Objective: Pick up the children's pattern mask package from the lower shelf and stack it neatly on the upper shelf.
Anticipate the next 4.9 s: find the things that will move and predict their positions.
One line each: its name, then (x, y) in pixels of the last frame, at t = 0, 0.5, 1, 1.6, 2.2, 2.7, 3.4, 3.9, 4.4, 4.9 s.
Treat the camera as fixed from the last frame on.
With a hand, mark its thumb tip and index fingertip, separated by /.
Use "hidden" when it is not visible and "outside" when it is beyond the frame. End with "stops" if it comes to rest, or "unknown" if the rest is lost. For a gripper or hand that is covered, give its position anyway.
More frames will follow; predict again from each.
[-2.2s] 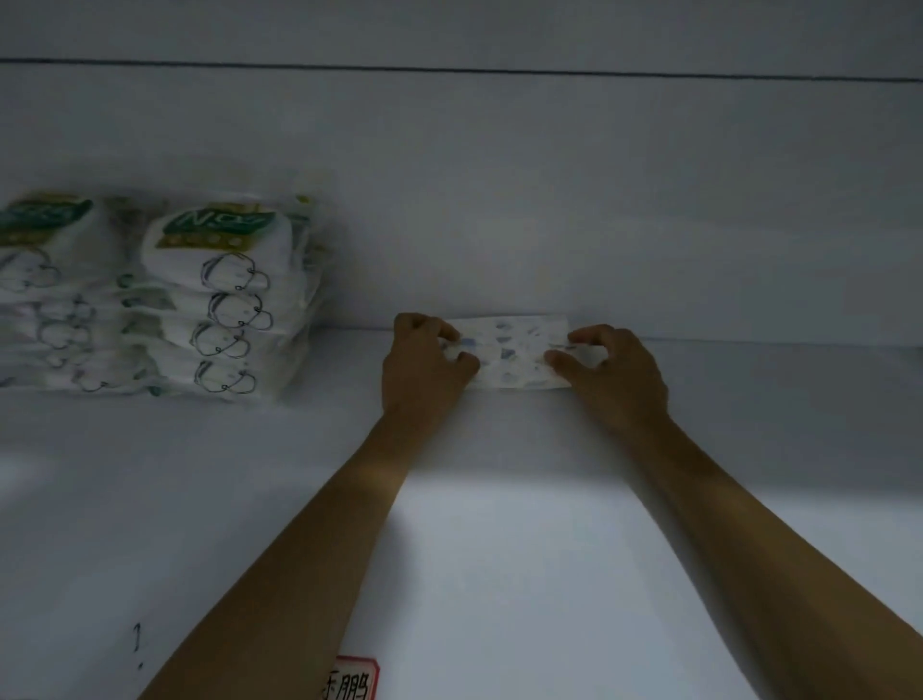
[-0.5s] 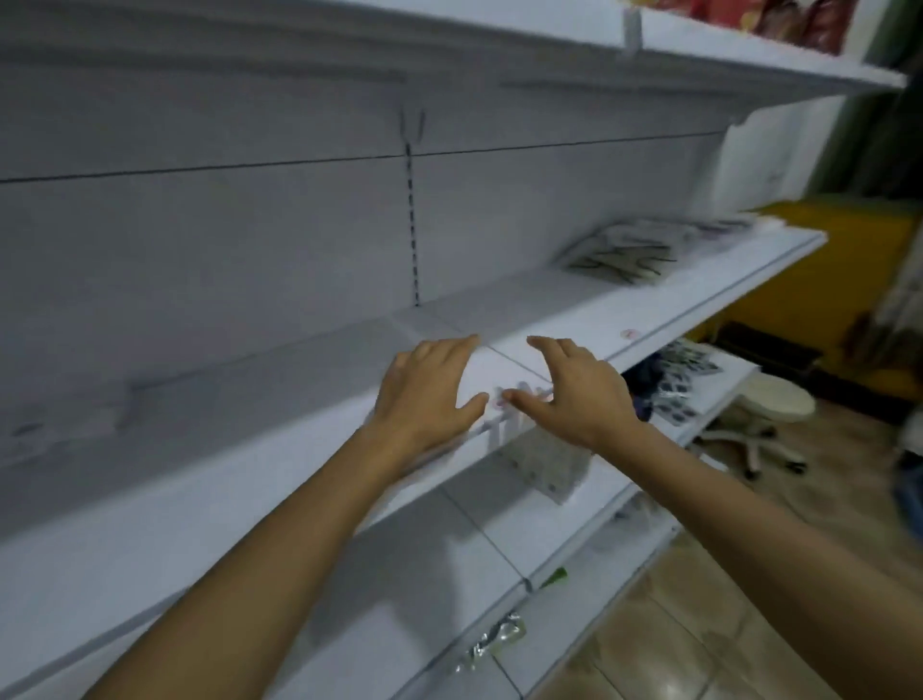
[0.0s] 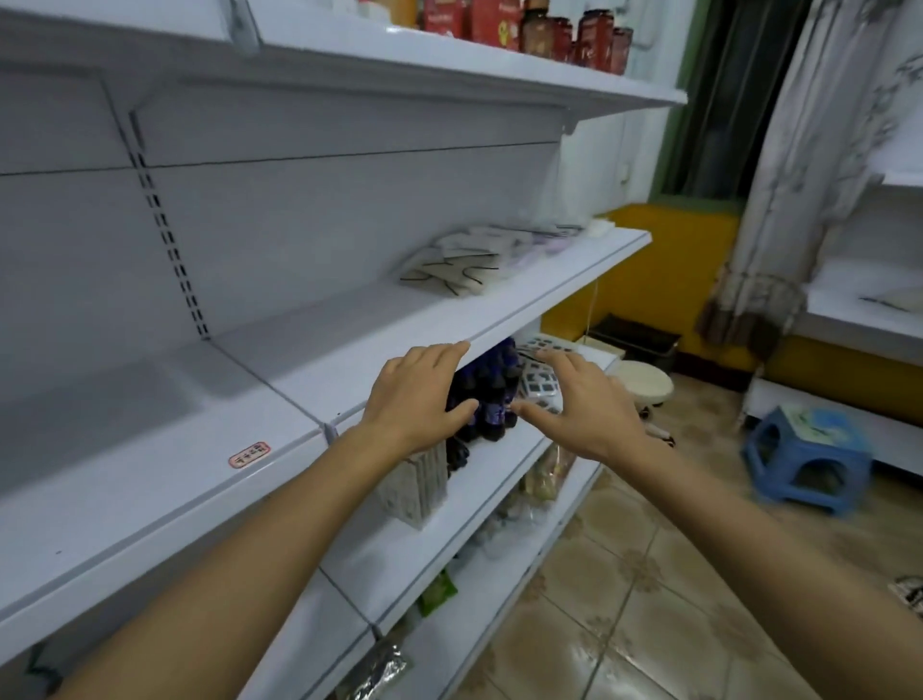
bundle of blue-patterned children's mask packets: hidden (500, 235) (500, 235) (500, 235) (488, 236) (501, 227) (482, 221) (509, 228) (527, 234) (503, 328)
left hand: (478, 394)/(467, 331) (526, 285)/(514, 249) (497, 269)/(491, 243) (505, 226)/(491, 212) (496, 242)/(484, 245) (494, 239)/(477, 249) (473, 226)/(468, 230) (511, 233)/(501, 223) (529, 218)/(495, 239) (502, 354)/(473, 353)
right hand: (509, 396)/(534, 345) (532, 296)/(544, 263) (511, 260)/(516, 244) (526, 203)/(521, 199) (492, 240)/(485, 238) (505, 227)/(501, 230) (493, 220)/(484, 212) (502, 223)/(500, 213) (515, 214)/(495, 218) (488, 312)/(451, 313)

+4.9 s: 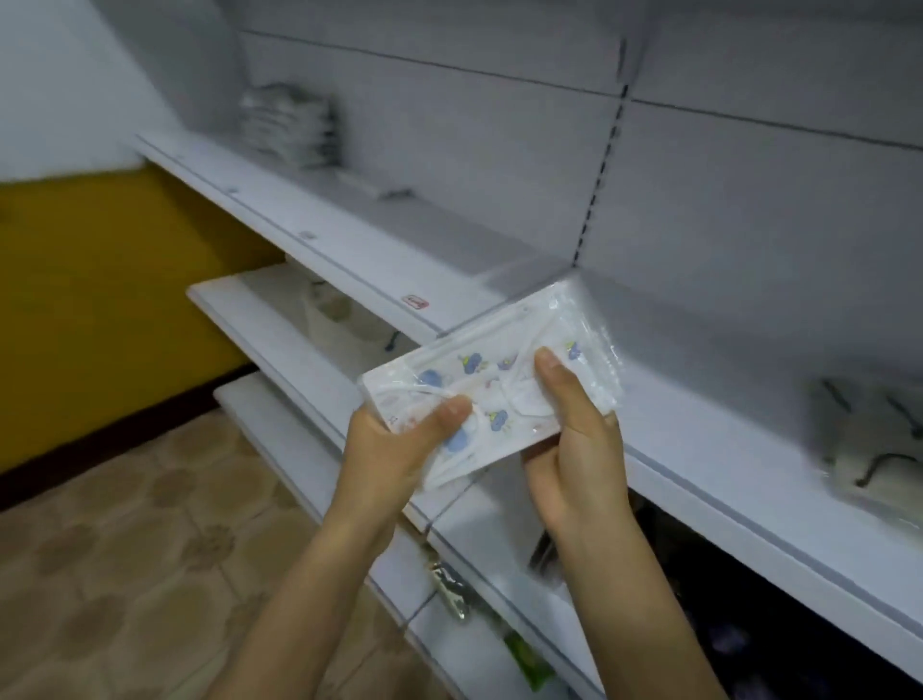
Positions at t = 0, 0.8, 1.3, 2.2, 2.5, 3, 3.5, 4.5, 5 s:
bundle of blue-patterned children's mask packets: (493, 382) (211, 230) (356, 203) (346, 141) (356, 160) (345, 155) (346, 154) (324, 143) hidden
left hand: (467, 407)/(458, 369) (163, 260)/(164, 274) (325, 216)/(328, 208) (347, 149)/(349, 145) (357, 167)/(361, 166) (358, 185)/(366, 165) (360, 183)/(366, 168) (395, 205)/(421, 173) (438, 405)/(509, 364)
right hand: (529, 362)/(529, 332) (289, 235)/(280, 222) (401, 224)/(408, 213) (385, 163)/(392, 157) (397, 176)/(405, 187) (366, 190)/(401, 178) (376, 189)/(398, 191) (398, 208)/(435, 203) (440, 424)/(525, 426)

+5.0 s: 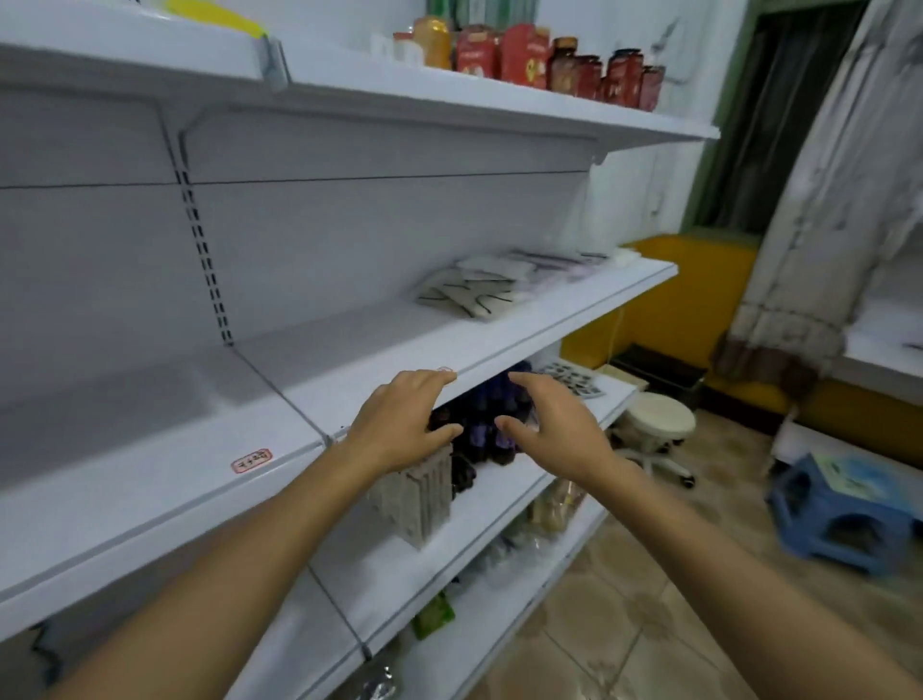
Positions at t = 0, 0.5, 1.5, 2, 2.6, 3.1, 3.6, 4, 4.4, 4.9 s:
bundle of blue-patterned children's mask packets: (495, 267) (495, 267) (495, 267) (489, 274) (491, 279) (498, 265) (500, 242) (508, 237) (505, 251) (484, 270)
left hand: (464, 421)/(458, 363) (508, 358)/(500, 318) (503, 256)/(495, 243) (511, 268)/(488, 265) (497, 255)/(481, 269) (498, 261)/(466, 239) (493, 258)/(479, 265) (523, 234)/(480, 229) (554, 231)/(499, 226) (486, 262)/(463, 255)
right hand: (494, 411)/(510, 365) (532, 368)/(542, 323) (543, 231)/(538, 229) (489, 266)/(478, 260) (499, 255)/(490, 254) (510, 251)/(495, 242) (511, 239)/(508, 243) (522, 239)/(516, 227) (507, 263)/(493, 247) (531, 268)/(506, 255)

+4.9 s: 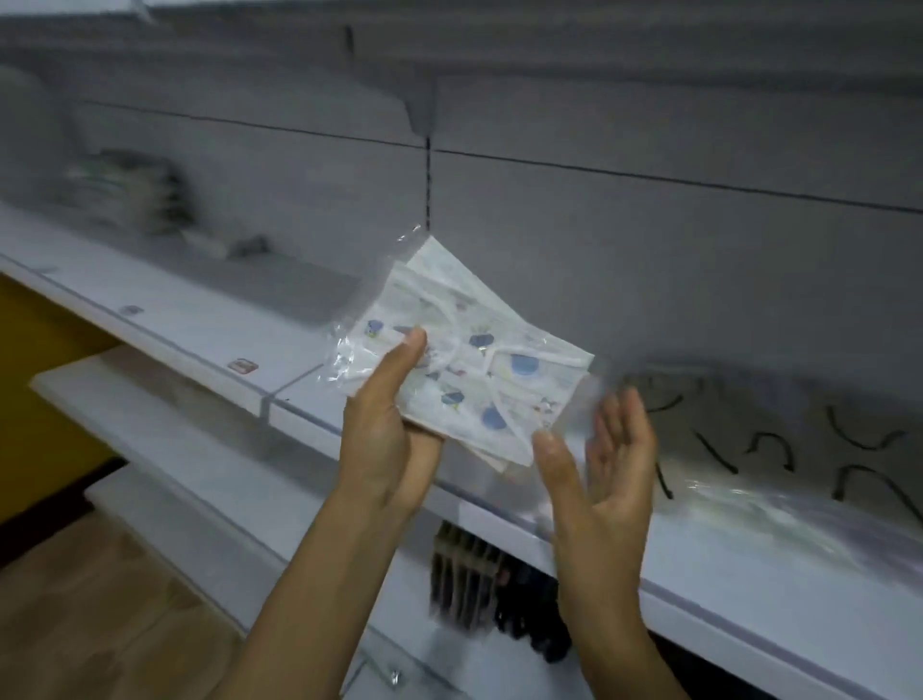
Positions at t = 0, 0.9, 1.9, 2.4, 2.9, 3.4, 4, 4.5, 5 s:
bundle of blue-patterned children's mask packets: (461, 354) outside (67, 222) (148, 251) (219, 215) (223, 227) (230, 232) (229, 233) (206, 222)
left hand: (437, 337)/(444, 309) outside (19, 194)/(73, 208) (109, 239)/(110, 237) (196, 207)/(202, 202) (205, 244)/(215, 211) (208, 251)/(217, 218) (208, 239)/(216, 216) (175, 219)/(191, 205)
right hand: (540, 420)/(612, 375) outside (46, 212)/(89, 223) (146, 254)/(159, 244) (220, 215)/(234, 223) (194, 215)/(261, 224) (213, 253)/(251, 229) (219, 245)/(254, 230) (194, 238)/(245, 223)

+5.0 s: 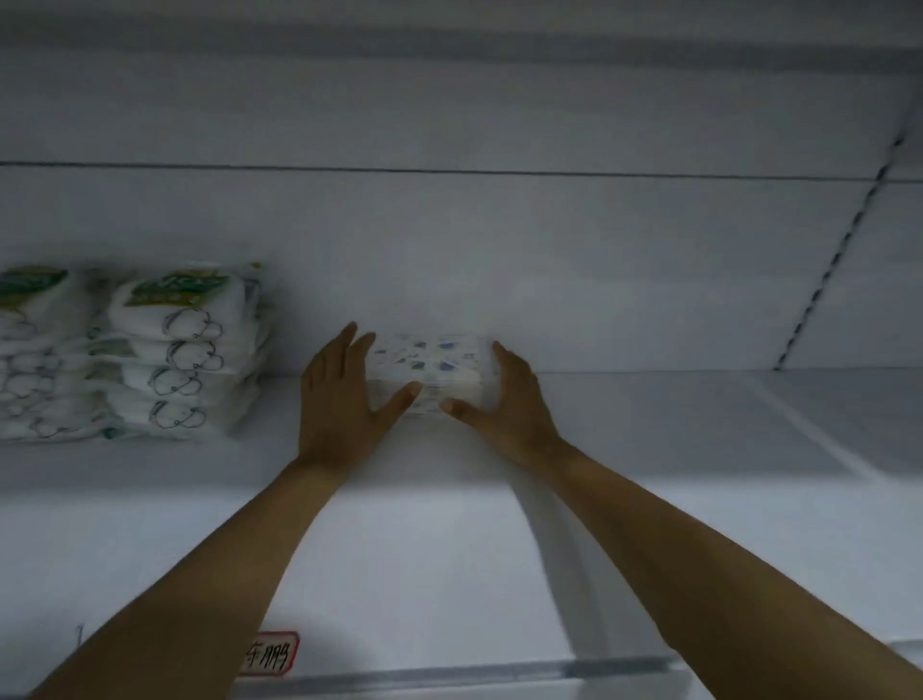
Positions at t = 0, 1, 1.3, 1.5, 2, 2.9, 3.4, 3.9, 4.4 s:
left hand: (417, 382)/(372, 341) outside outside outside outside outside outside outside outside
right hand: (440, 402)/(497, 343) outside outside outside outside outside outside outside outside

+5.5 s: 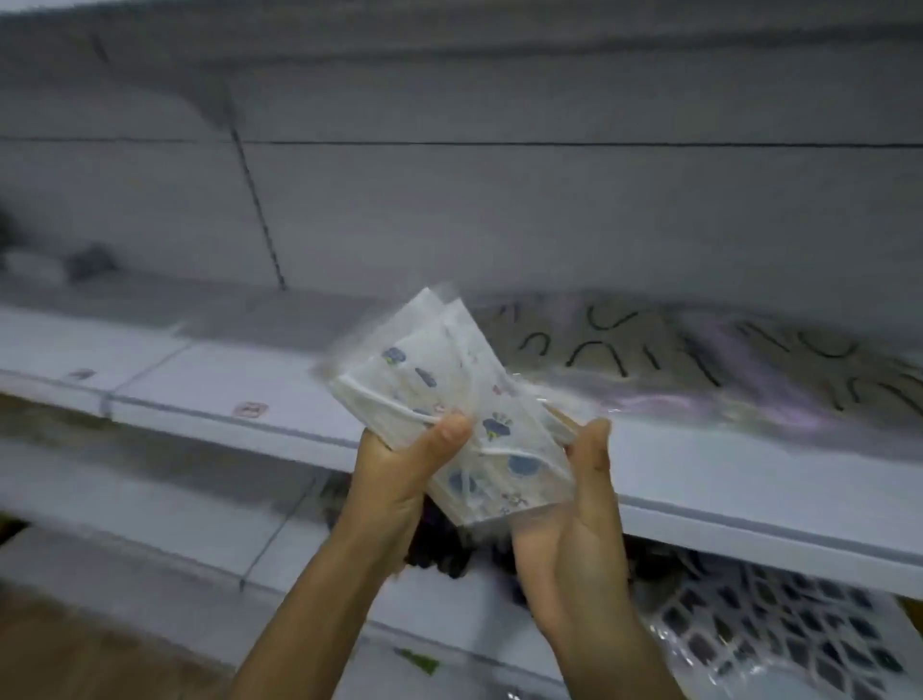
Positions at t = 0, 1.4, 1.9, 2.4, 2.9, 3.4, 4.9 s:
bundle of blue-patterned children's mask packets: (450, 408) outside outside outside (34, 237) (3, 234) outside
left hand: (490, 441)/(469, 375) outside outside outside (26, 239)/(38, 236) (10, 247)/(41, 231) (81, 333)/(114, 294)
right hand: (591, 408)/(506, 403) outside outside (9, 283)/(22, 283) (74, 244)/(108, 244) (45, 258)/(86, 235) (79, 355)/(127, 311)

